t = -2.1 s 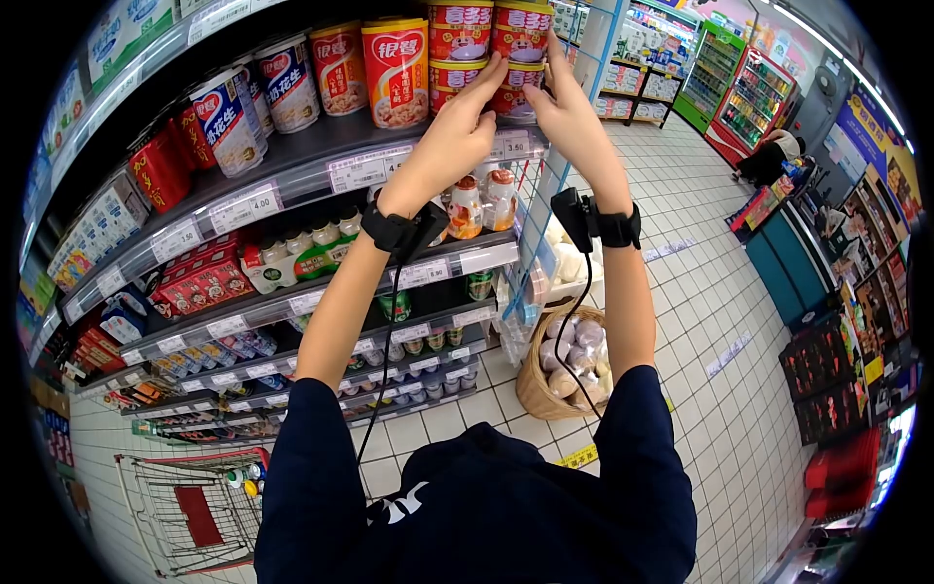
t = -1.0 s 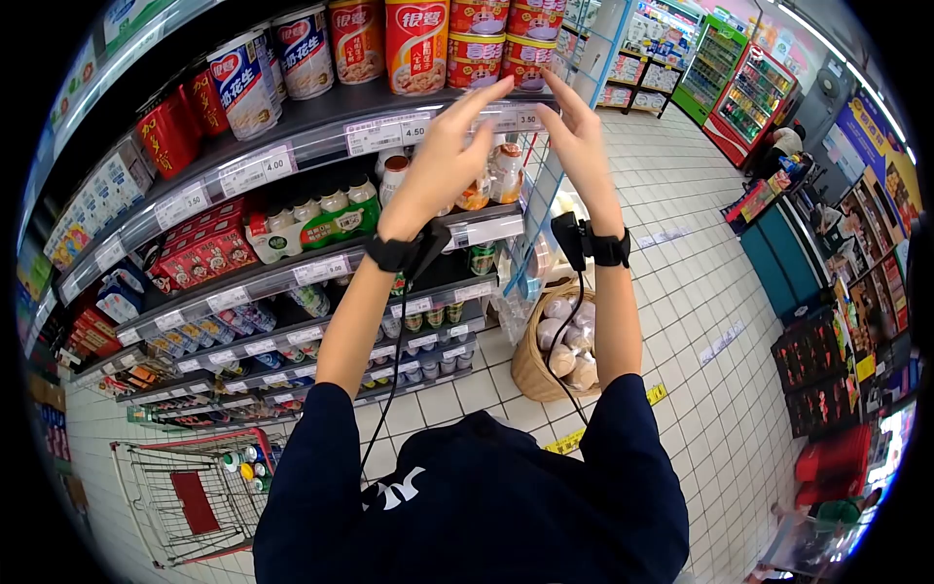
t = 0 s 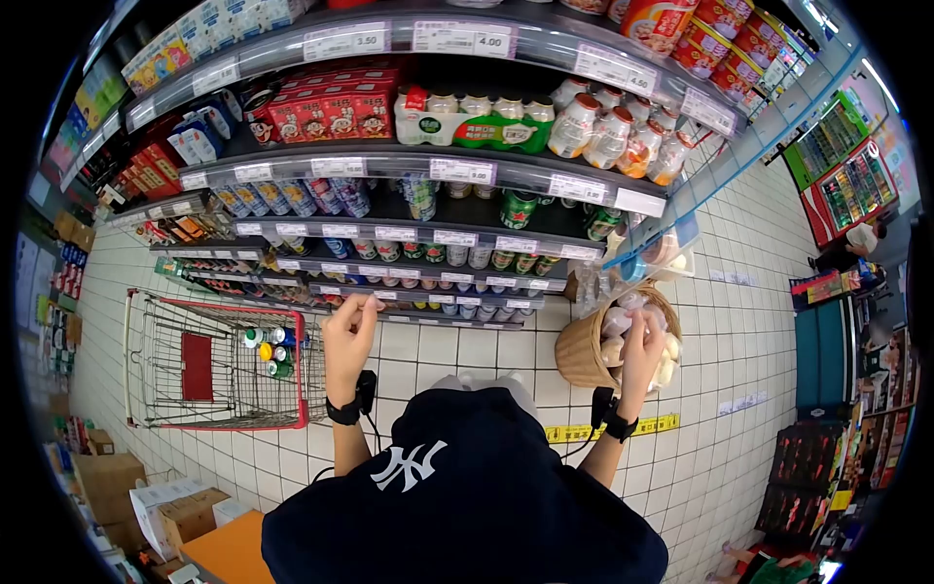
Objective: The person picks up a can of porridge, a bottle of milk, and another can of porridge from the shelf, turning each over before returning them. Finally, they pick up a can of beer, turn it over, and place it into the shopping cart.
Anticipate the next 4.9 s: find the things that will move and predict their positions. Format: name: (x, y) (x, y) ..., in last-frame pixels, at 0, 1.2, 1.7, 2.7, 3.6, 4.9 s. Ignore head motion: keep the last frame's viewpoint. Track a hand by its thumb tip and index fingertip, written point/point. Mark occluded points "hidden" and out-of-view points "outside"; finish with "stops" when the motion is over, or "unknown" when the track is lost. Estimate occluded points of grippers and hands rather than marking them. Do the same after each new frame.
left hand: (376, 296)/(379, 304) (342, 454)/(342, 462) (300, 492)/(303, 498) (199, 487)/(207, 493) (182, 446)/(188, 452) (174, 384)/(176, 389)
right hand: (632, 314)/(622, 318) (537, 411)/(536, 429) (475, 432)/(483, 450) (280, 425)/(294, 438) (230, 370)/(243, 375) (223, 362)/(229, 358)

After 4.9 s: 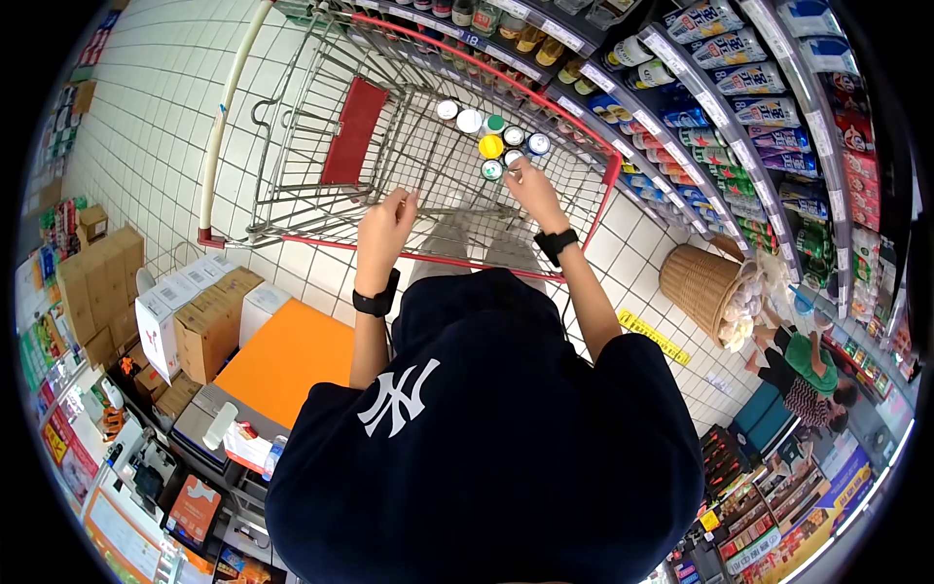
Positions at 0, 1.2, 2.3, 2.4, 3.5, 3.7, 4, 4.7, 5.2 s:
white AD milk bottle with green cap: (495, 126) (490, 126) (509, 173) (512, 177) (566, 298) (568, 339) (574, 388) (587, 433) (614, 430)
left hand: (413, 194)/(408, 201) (369, 177)/(368, 176) (500, 216)/(487, 143) (504, 216)/(493, 145) (528, 336)/(538, 283) (529, 369)/(544, 318) (537, 405)/(561, 360) (556, 452)/(584, 422) (581, 448)/(610, 417)
right hand: (505, 171)/(512, 167) (497, 129)/(495, 111) (518, 161)/(541, 139) (523, 165)/(545, 144) (565, 303)/(644, 261) (573, 344)/(647, 308) (590, 404)/(660, 379) (564, 455)/(611, 428) (601, 449)/(631, 425)

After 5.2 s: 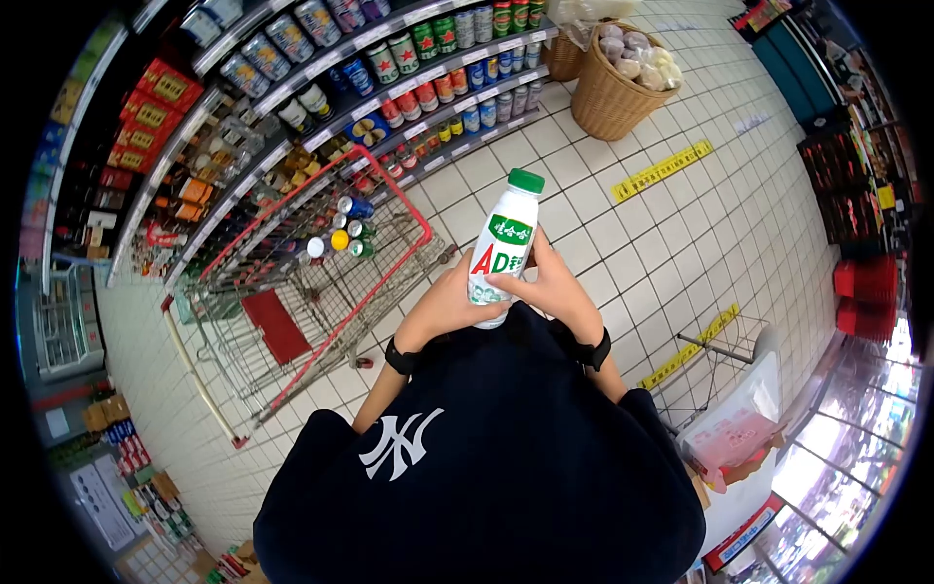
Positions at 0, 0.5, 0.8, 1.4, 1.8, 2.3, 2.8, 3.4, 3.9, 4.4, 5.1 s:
white AD milk bottle with green cap: (504, 248) (513, 130) (504, 98) (475, 90) (455, 84) (463, 63) (504, 48) (541, 36) (561, 38) (543, 15) outside
left hand: (506, 304)/(494, 247) (515, 180)/(503, 143) (506, 144)/(492, 114) (483, 130)/(464, 109) (474, 120)/(450, 99) (493, 91)/(458, 79) (518, 68)/(499, 62) (559, 58)/(535, 54) (580, 57)/(553, 55) (567, 32)/(537, 24) outside
right hand: (491, 277)/(508, 222) (497, 143)/(518, 117) (484, 105)/(508, 87) (455, 98)/(476, 81) (441, 95)/(454, 73) (455, 70)/(460, 52) (501, 50)/(500, 37) (546, 38)/(535, 24) (570, 43)/(552, 27) (580, 52)/(552, 15) (581, 3)/outside

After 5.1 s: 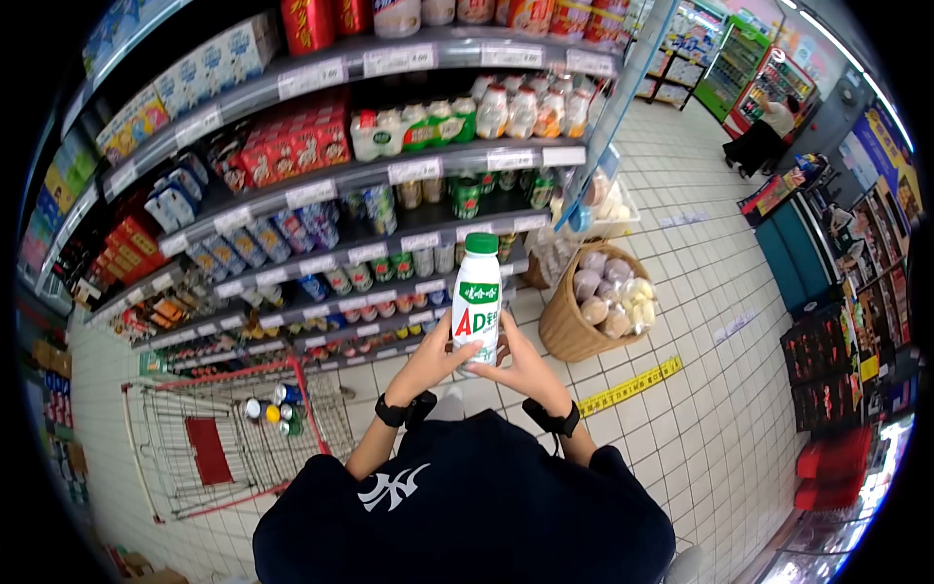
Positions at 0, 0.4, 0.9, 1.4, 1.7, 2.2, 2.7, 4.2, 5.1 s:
white AD milk bottle with green cap: (477, 302) (476, 231) (476, 146) (538, 33) (571, 7) outside outside outside outside
left hand: (479, 341)/(470, 307) (474, 279)/(464, 235) (476, 201)/(467, 167) (533, 92)/(514, 62) (567, 59)/(532, 21) outside outside outside outside
right hand: (471, 365)/(489, 301) (465, 296)/(488, 234) (465, 218)/(491, 158) (521, 107)/(543, 50) (551, 77)/(566, 21) outside outside outside outside

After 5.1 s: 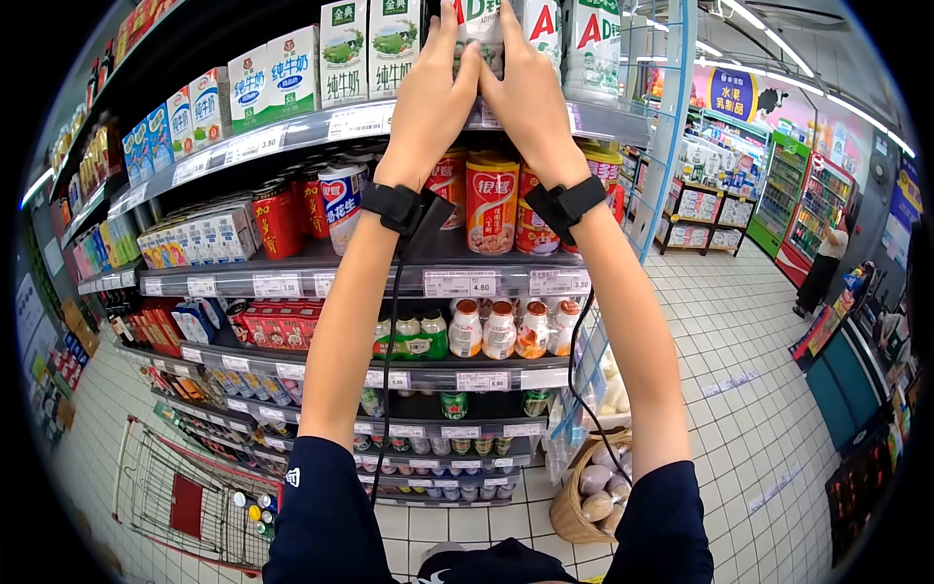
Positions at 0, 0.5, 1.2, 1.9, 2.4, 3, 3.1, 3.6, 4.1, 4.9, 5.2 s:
left hand: (474, 46)/(450, 7) (485, 63)/(461, 22) (497, 76)/(495, 40) unknown
right hand: (480, 52)/(511, 6) (485, 68)/(501, 26) (521, 55)/(564, 19) (511, 59)/(559, 33) (511, 52)/(563, 36) (519, 54)/(575, 34) (520, 55)/(575, 35) (538, 46)/(601, 30) (559, 338)/(559, 330) (487, 489)/(493, 494) (438, 528)/(446, 531)

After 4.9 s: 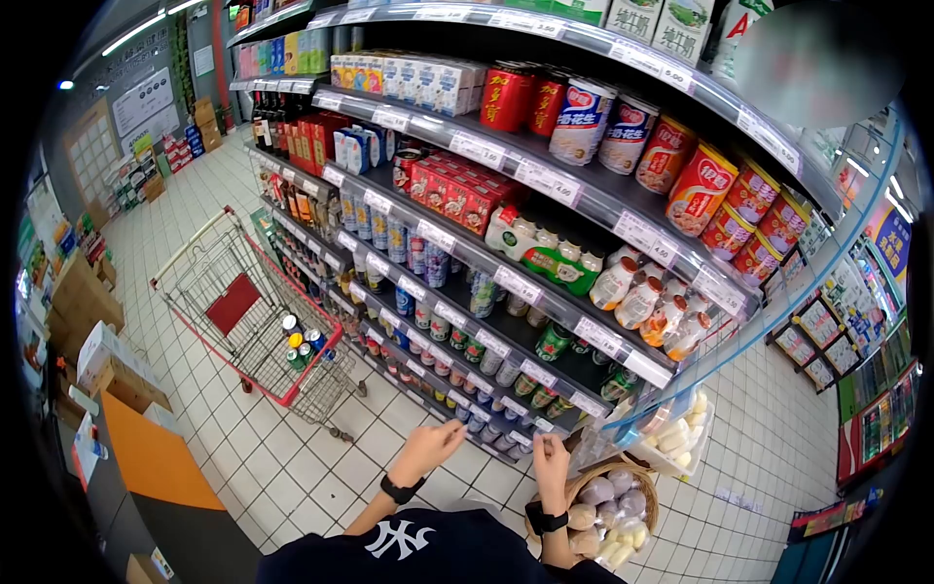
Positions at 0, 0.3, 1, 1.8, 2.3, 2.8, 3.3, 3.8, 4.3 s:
left hand: (464, 428)/(457, 428) (420, 444)/(417, 443) (263, 489)/(264, 495) (239, 479)/(242, 486) (218, 404)/(221, 411) (220, 359)/(221, 366) (220, 342)/(220, 348) (213, 299)/(213, 305) (226, 302)/(226, 304)
right hand: (537, 433)/(537, 441) (471, 443)/(474, 450) (369, 461)/(375, 466) (324, 432)/(330, 435) (317, 344)/(323, 349) (305, 319)/(310, 324) (305, 314)/(309, 319) (293, 316)/(300, 317) (305, 343)/(316, 323)

